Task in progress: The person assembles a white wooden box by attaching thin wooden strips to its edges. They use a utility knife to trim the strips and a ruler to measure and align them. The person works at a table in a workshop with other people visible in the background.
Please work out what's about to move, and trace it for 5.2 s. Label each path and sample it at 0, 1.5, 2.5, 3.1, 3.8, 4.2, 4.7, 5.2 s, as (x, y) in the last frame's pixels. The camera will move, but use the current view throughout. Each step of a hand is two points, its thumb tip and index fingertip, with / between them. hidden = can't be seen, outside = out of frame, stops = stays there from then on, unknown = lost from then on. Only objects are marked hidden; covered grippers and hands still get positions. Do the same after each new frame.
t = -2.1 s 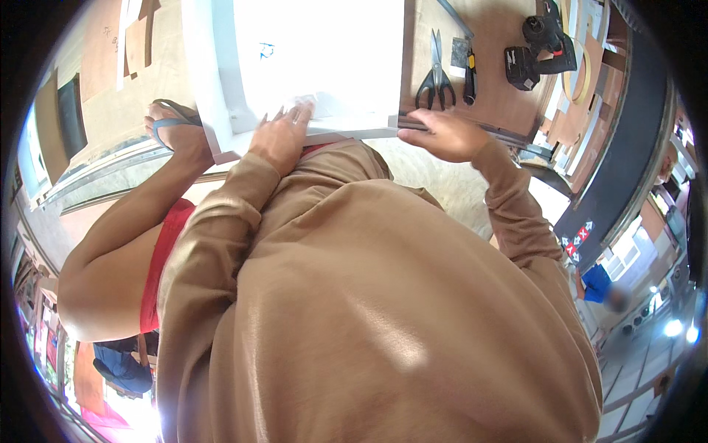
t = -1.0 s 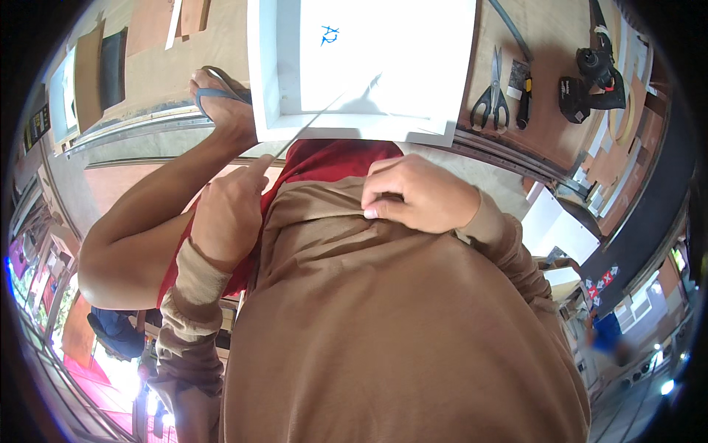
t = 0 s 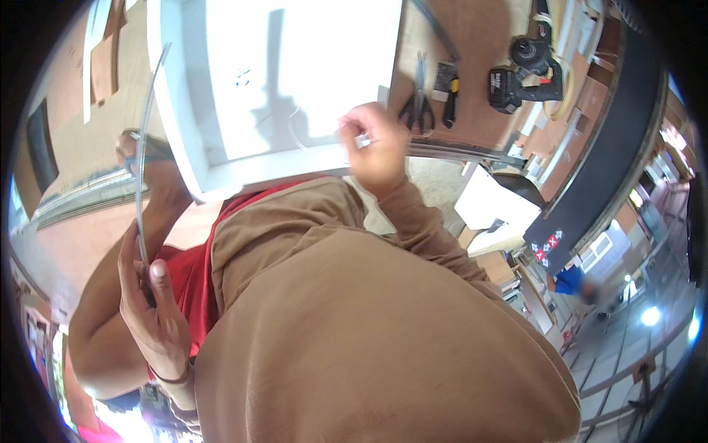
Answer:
steel ruler: (142, 155) (259, 81) (226, 150) (227, 150) (227, 150) (228, 148) (243, 116) (243, 116)
black and yellow utility knife: (451, 100) (365, 141) (354, 145) (353, 142) (365, 158) (372, 159) (383, 171) (385, 177)
thin white edging offcut: (293, 124) (293, 124) (293, 124) (293, 124) (293, 124) (293, 124) (346, 161) (351, 157)
left hand: (151, 255)/(134, 223) (243, 111)/(242, 83) (268, 115)/(284, 78) (267, 117)/(284, 80) (269, 116)/(282, 79) (272, 119)/(283, 80) (338, 142)/(340, 124) (346, 162)/(344, 157)
right hand: (349, 123)/(352, 121) (378, 131)/(373, 125) (372, 140)/(372, 137) (365, 131)/(371, 125) (380, 141)/(381, 133) (392, 144)/(386, 136) (403, 171)/(391, 154) (401, 180)/(390, 161)

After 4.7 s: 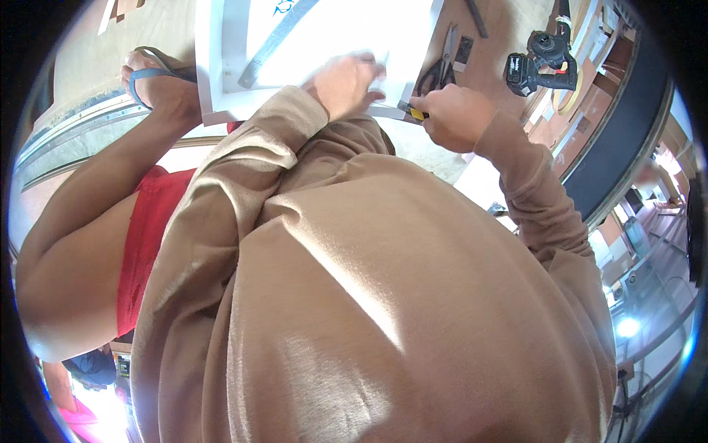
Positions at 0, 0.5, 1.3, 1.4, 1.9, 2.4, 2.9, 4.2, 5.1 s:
black and yellow utility knife: (416, 112) (416, 118) (418, 119) (419, 121) (418, 124) (414, 125) (416, 122) (470, 85) (440, 60)
white wooden box: (315, 39) (315, 39) (315, 39) (315, 39) (315, 39) (315, 39) (315, 39) (315, 39) outside
thin white edging offcut: (374, 102) (375, 103) (379, 98) (379, 96) (376, 86) (375, 86) (376, 85) (345, 42) hidden
left hand: (366, 84)/(370, 67) (369, 108)/(366, 103) (370, 101)/(369, 99) (370, 99)/(369, 97) (369, 88)/(367, 86) (370, 84)/(365, 82) (371, 83)/(364, 81) (341, 46)/(343, 41) unknown
right hand: (433, 116)/(418, 103) (429, 126)/(417, 109) (433, 130)/(424, 105) (436, 132)/(424, 106) (431, 135)/(418, 117) (432, 127)/(416, 115) (429, 127)/(414, 115) (457, 103)/(467, 100) (408, 75)/(422, 81)

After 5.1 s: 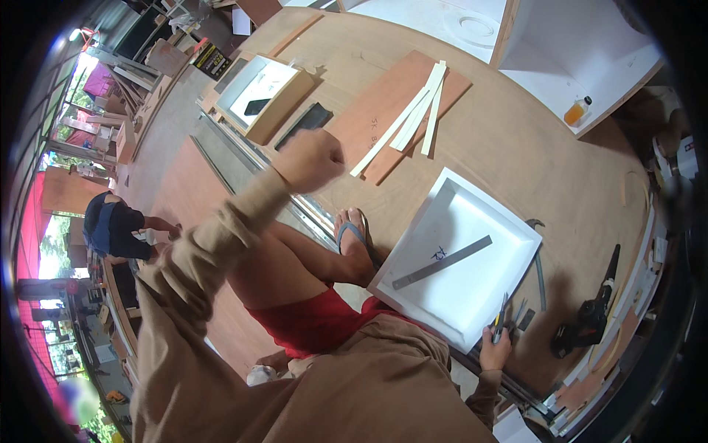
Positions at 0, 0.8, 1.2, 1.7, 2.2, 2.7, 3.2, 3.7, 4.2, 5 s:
black and yellow utility knife: (500, 321) (497, 313) (485, 331) (489, 329) (493, 330) (405, 289) (385, 284) (389, 282) stops
white wooden box: (456, 259) (448, 255) (441, 270) (435, 273) (439, 272) (444, 272) stops
left hand: (323, 168)/(320, 164) (327, 134)/(322, 129) (454, 341)/(450, 334) (453, 340)/(447, 337) (449, 322)/(449, 322) (380, 242)/(373, 238) (382, 256)/(377, 247) stops
right hand: (477, 327)/(484, 334) (490, 338)/(493, 338) (467, 332)/(474, 340) (468, 333)/(478, 339) (473, 333)/(486, 338) (417, 298)/(410, 283) (391, 282)/(391, 293) (384, 271)/(382, 281) stops

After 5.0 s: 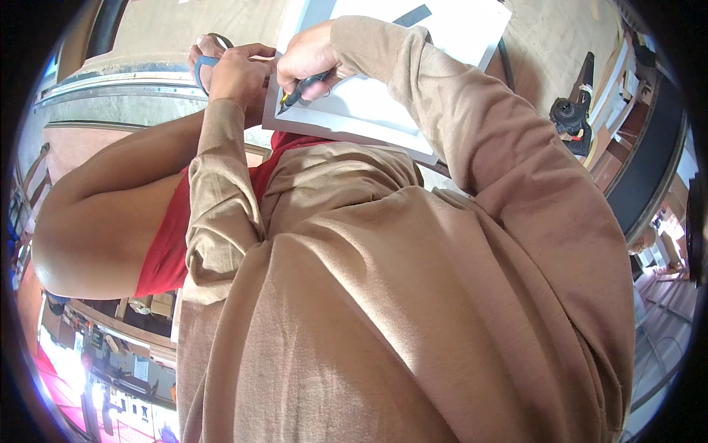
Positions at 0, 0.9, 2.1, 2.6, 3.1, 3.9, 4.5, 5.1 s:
black and yellow utility knife: (299, 92) (508, 141) (466, 129) (429, 55) (411, 90) (475, 74) (444, 96) (474, 126)
white wooden box: (384, 55) (372, 62) (369, 61) (395, 41) (395, 41) (378, 39) (390, 41) (385, 46)
clear plastic film: hidden hidden outside (258, 66) (331, 123) hidden hidden hidden
left hand: (273, 63)/(272, 55) (418, 148)/(405, 139) unknown
right hand: (283, 88)/(289, 93) (483, 147)/(489, 149) (435, 136)/(447, 133) (353, 102)/(382, 71) (365, 126)/(395, 100) (437, 96)/(460, 88) (421, 118)/(445, 121) (446, 127)/(467, 131)

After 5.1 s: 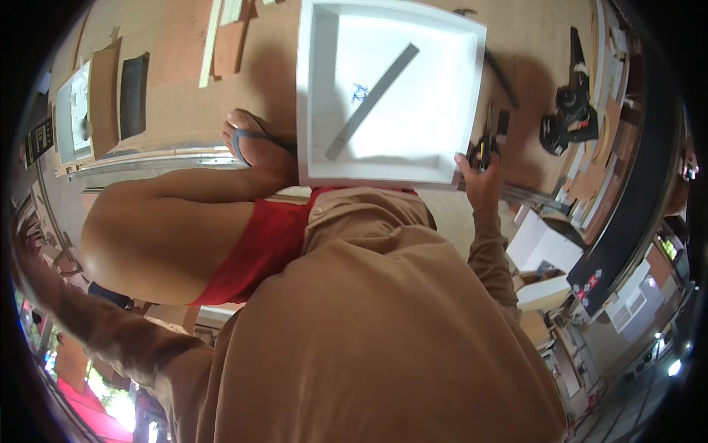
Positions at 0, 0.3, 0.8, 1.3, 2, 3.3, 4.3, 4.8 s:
steel ruler: (371, 100) (371, 100) (371, 100) (381, 91) (385, 87) (370, 198) (355, 184) (351, 184)
black and yellow utility knife: (483, 150) (475, 164) (487, 139) (480, 144) stops
white wooden box: (389, 94) (384, 101) (396, 113) stops
right hand: (461, 156)/(480, 154) (452, 163)/(465, 164) (474, 146)/(489, 136) (441, 174)/(455, 174) (468, 165)/(467, 162) (393, 185)/(383, 178) (385, 180)/(374, 178) (383, 178)/(373, 174)

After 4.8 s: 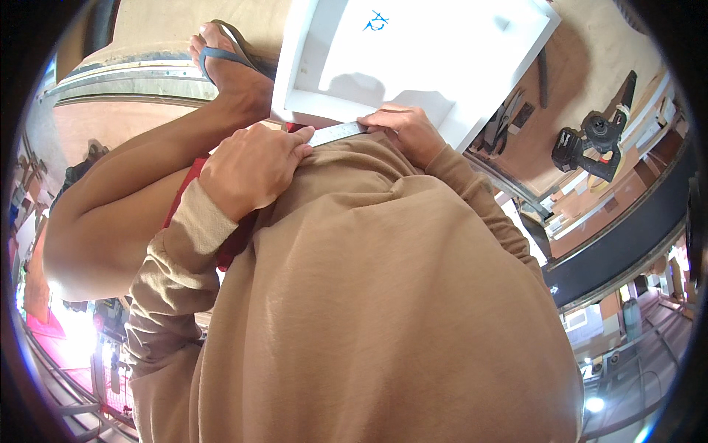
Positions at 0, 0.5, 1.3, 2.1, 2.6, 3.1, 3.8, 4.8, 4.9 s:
steel ruler: (331, 134) (328, 128) (335, 139) (337, 128) (337, 125) (309, 94) (349, 155) (356, 132) (355, 137)
left hand: (305, 145)/(305, 131) (296, 128)/(299, 119) (303, 143)/(309, 126) (302, 130)/(311, 121) (297, 118)/(307, 102) (252, 111)/(263, 94) (311, 168)/(322, 146) (316, 152)/(324, 134) (315, 156)/(324, 137)
right hand: (372, 127)/(361, 121) (374, 120)/(358, 120) (362, 135)/(353, 114) (362, 132)/(357, 114) (359, 132)/(362, 108) (349, 129)/(344, 117) (371, 143)/(370, 125) (383, 134)/(376, 125) (383, 136)/(377, 127)

